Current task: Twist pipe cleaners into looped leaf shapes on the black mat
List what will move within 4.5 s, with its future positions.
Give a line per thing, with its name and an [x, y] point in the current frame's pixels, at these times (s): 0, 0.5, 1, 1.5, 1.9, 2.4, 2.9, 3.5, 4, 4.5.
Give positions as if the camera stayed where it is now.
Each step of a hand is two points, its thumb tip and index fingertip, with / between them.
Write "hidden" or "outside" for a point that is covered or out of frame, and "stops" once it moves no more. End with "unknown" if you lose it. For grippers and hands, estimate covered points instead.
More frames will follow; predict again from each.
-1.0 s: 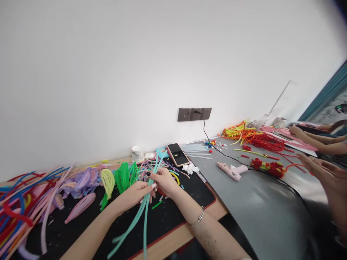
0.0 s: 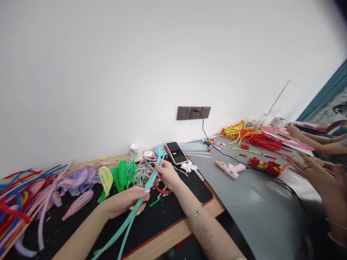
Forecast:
bunch of mint green pipe cleaners: [140, 201] [136, 208] [136, 208] [141, 203] [141, 205] [140, 205] [140, 206] [137, 204] stops
left hand: [150, 188]/[146, 202] [150, 182]/[147, 191] [151, 181]/[149, 191] [152, 182]/[152, 190] [153, 184]/[151, 192] [151, 187]/[148, 197] [151, 192]/[147, 202] [150, 189]/[144, 200] stops
right hand: [152, 167]/[155, 166] [153, 164]/[155, 171] [151, 168]/[151, 174] [152, 168]/[154, 174] [150, 170]/[149, 176] [148, 174]/[145, 181] [142, 182]/[145, 184] [146, 173]/[152, 183] [149, 171]/[154, 180] [141, 181]/[147, 192]

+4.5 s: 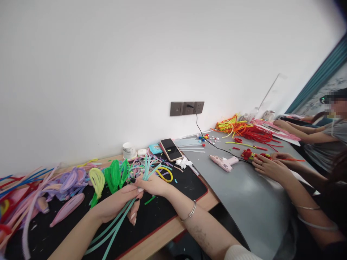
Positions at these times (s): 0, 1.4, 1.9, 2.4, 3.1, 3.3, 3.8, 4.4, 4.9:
bunch of mint green pipe cleaners: [132, 202] [138, 187] [141, 179] [143, 177] [140, 183] [139, 184] [132, 202] [120, 218] [133, 206]
left hand: [144, 189]/[139, 199] [138, 190]/[132, 203] [131, 192]/[124, 205] [129, 197]/[117, 211] [119, 184]/[121, 199] [122, 183]/[122, 194] [142, 190]/[137, 204] [127, 214]/[117, 235] [145, 188]/[142, 198]
right hand: [133, 181]/[140, 191] [148, 163]/[153, 172] [154, 157]/[159, 164] [154, 156]/[160, 163] [140, 169]/[146, 176] [139, 169]/[145, 177] [134, 175]/[141, 182] [142, 165]/[150, 172] [136, 173]/[142, 181]

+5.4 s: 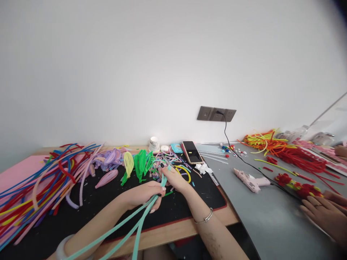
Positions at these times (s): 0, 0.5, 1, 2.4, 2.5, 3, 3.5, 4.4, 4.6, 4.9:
bunch of mint green pipe cleaners: [150, 202] [145, 208] [153, 197] [162, 175] [162, 176] [162, 177] [160, 179] [159, 181] [160, 181] [161, 184]
left hand: [167, 189]/[160, 200] [166, 193]/[160, 203] [162, 193]/[155, 205] [155, 180]/[153, 190] [155, 181]/[152, 191] [154, 186]/[151, 198] [152, 187]/[147, 199] [150, 188]/[147, 203] [151, 188]/[148, 203] [156, 196]/[158, 200]
right hand: [161, 166]/[164, 178] [161, 168]/[165, 180] [174, 156]/[173, 168] [193, 153]/[190, 161] [192, 153]/[189, 161] [191, 152]/[189, 161] [188, 152]/[190, 160] stops

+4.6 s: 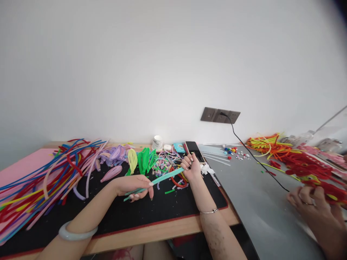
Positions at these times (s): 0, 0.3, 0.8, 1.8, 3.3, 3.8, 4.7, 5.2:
bunch of mint green pipe cleaners: [163, 178] [164, 181] [158, 173] [182, 160] [163, 165] [161, 167] [161, 168] [161, 164]
left hand: [154, 184]/[151, 198] [159, 192]/[161, 196] [170, 163]/[166, 173] unknown
right hand: [192, 151]/[193, 161] [191, 150]/[191, 160] [170, 145]/[169, 150] [184, 148]/[181, 154] [169, 162]/[166, 161] [165, 164]/[164, 165] [165, 168]/[166, 172] [167, 160]/[165, 164]

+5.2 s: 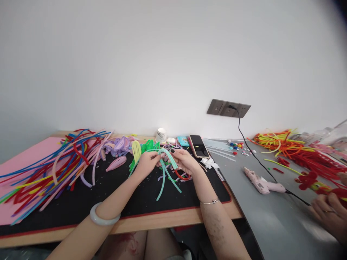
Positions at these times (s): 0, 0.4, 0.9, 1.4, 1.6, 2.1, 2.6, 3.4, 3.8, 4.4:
bunch of mint green pipe cleaners: [165, 157] [163, 160] [162, 159] [161, 158] [160, 157] [154, 155] [154, 151] stops
left hand: [164, 155]/[162, 161] [161, 151]/[160, 155] [161, 153]/[161, 155] [159, 151]/[159, 154] [157, 150]/[157, 153] [149, 145]/[150, 148] [146, 143]/[146, 149] [147, 147]/[147, 152] stops
right hand: [171, 153]/[169, 157] [164, 165]/[163, 168] [164, 164]/[164, 167] [162, 166]/[164, 167] [160, 168]/[162, 168] [159, 172]/[155, 176] [166, 164]/[160, 163] [170, 152]/[168, 154] [170, 152]/[165, 163] [168, 155]/[170, 162]

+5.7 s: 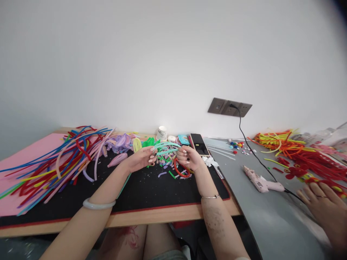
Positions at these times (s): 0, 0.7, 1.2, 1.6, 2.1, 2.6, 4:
bunch of mint green pipe cleaners: [165, 148] [165, 148] [164, 148] [165, 149] [162, 163] [157, 154] hidden
left hand: [155, 150]/[155, 154] [155, 148]/[148, 156] [153, 146]/[144, 153] [153, 147]/[144, 153] [160, 157]/[150, 160] [156, 149]/[146, 155] unknown
right hand: [180, 147]/[186, 153] [179, 148]/[183, 153] [178, 147]/[179, 151] [179, 144]/[180, 149] [165, 160]/[161, 157] [164, 157]/[166, 165] [168, 155]/[169, 158]

